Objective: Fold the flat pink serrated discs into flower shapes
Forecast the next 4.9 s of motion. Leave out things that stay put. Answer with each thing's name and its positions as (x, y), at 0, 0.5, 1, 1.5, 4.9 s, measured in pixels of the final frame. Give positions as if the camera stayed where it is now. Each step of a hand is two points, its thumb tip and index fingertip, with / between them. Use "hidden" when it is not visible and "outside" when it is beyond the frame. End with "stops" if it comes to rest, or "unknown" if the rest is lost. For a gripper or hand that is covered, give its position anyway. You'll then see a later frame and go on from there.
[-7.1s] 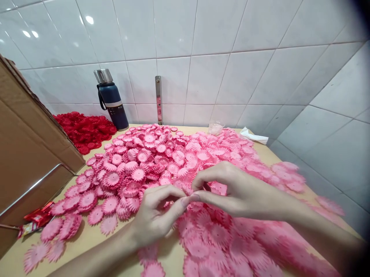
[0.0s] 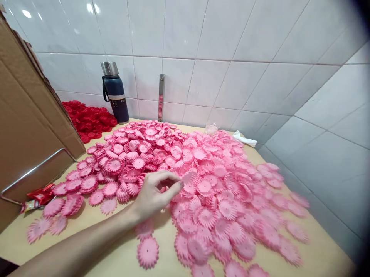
left hand: (183, 184)/(186, 186) (177, 175)/(179, 159) (174, 173)/(176, 163) (176, 174)/(177, 166) (255, 221)/(250, 212)

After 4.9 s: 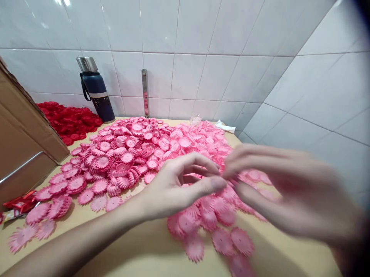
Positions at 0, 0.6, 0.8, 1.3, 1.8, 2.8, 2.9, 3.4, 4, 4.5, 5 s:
pink serrated disc: (223, 175) (190, 153) (187, 153) (186, 153) (189, 149) (182, 137) (181, 137) (183, 140) (185, 141) (183, 135) (182, 139)
left hand: (223, 183)/(220, 178) (194, 160)/(190, 151) (190, 157)/(188, 150) (190, 159)/(185, 147) (192, 155)/(187, 140) (181, 143)/(178, 130) (182, 144)/(180, 131) (186, 148)/(186, 129) (187, 149)/(188, 130) (179, 142)/(178, 128) (182, 145)/(182, 130)
right hand: (226, 175)/(222, 180) (195, 152)/(197, 155) (192, 150)/(194, 156) (191, 156)/(191, 159) (194, 153)/(194, 160) (187, 138)/(189, 145) (186, 140)/(186, 148) (186, 143)/(185, 146) (186, 140)/(185, 145) (194, 138)/(193, 142) (185, 140)/(186, 144)

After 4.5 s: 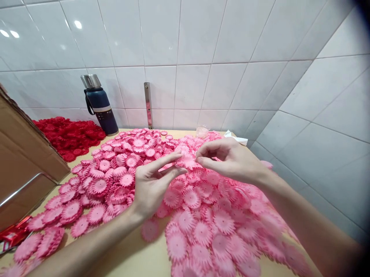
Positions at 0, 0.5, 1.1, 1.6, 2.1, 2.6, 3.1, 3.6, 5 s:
left hand: (183, 170)/(182, 154) (188, 174)/(187, 157) (188, 174)/(185, 156) (195, 177)/(191, 161) (194, 184)/(192, 170) (184, 177)/(183, 164) (187, 179)/(187, 165) (184, 176)/(183, 163) (188, 179)/(189, 167)
right hand: (201, 163)/(200, 168) (191, 169)/(192, 173) (199, 154)/(211, 161) (196, 182)/(203, 178) (196, 166)/(200, 166) (185, 169)/(183, 174) (185, 174)/(185, 177) (186, 171)/(188, 175) (187, 172)/(188, 174)

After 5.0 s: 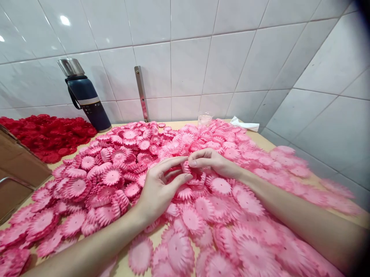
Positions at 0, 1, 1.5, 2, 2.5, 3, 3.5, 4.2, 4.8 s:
pink serrated disc: (187, 167) (186, 158) (190, 167) (190, 168) (188, 162) (189, 161) (193, 164) (190, 164) (190, 162)
left hand: (191, 175)/(191, 158) (182, 168)/(181, 154) (193, 177)/(193, 159) (193, 178)/(195, 160) (183, 166)/(183, 156) (182, 161)/(181, 152) (197, 168)/(194, 155) (190, 161)/(185, 150) (185, 153)/(179, 148)
right hand: (190, 165)/(191, 168) (197, 156)/(209, 163) (192, 164)/(192, 168) (192, 167)/(192, 169) (196, 166)/(198, 168) (197, 167)/(198, 168) (195, 161)/(194, 167) (191, 167)/(197, 171) (193, 164)/(199, 167)

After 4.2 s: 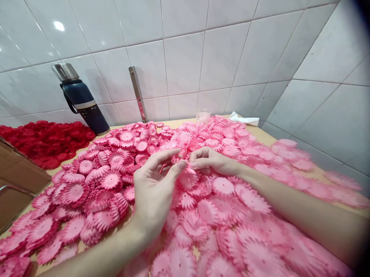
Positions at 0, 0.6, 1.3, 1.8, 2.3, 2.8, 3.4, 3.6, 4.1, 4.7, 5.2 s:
pink serrated disc: (186, 164) (187, 162) (192, 163) (193, 162) (194, 165) (186, 160) (186, 163) (186, 163) (188, 166) (184, 163) (185, 165)
left hand: (185, 161)/(181, 150) (180, 153)/(174, 148) (198, 168)/(191, 172) (204, 176)/(201, 178) (193, 171)/(199, 166) (189, 167)/(182, 155) (191, 170)/(189, 155) (191, 169)/(190, 156) (193, 171)/(192, 156) (187, 167)/(185, 159) (179, 164)/(176, 163)
right hand: (188, 167)/(195, 171) (190, 163)/(197, 166) (190, 156)/(196, 161) (188, 156)/(194, 162) (188, 156)/(194, 162) (189, 160)/(190, 167) (187, 164)/(188, 168) (187, 164)/(188, 168) (189, 162)/(187, 167) (189, 162)/(192, 167) (191, 164)/(193, 168)

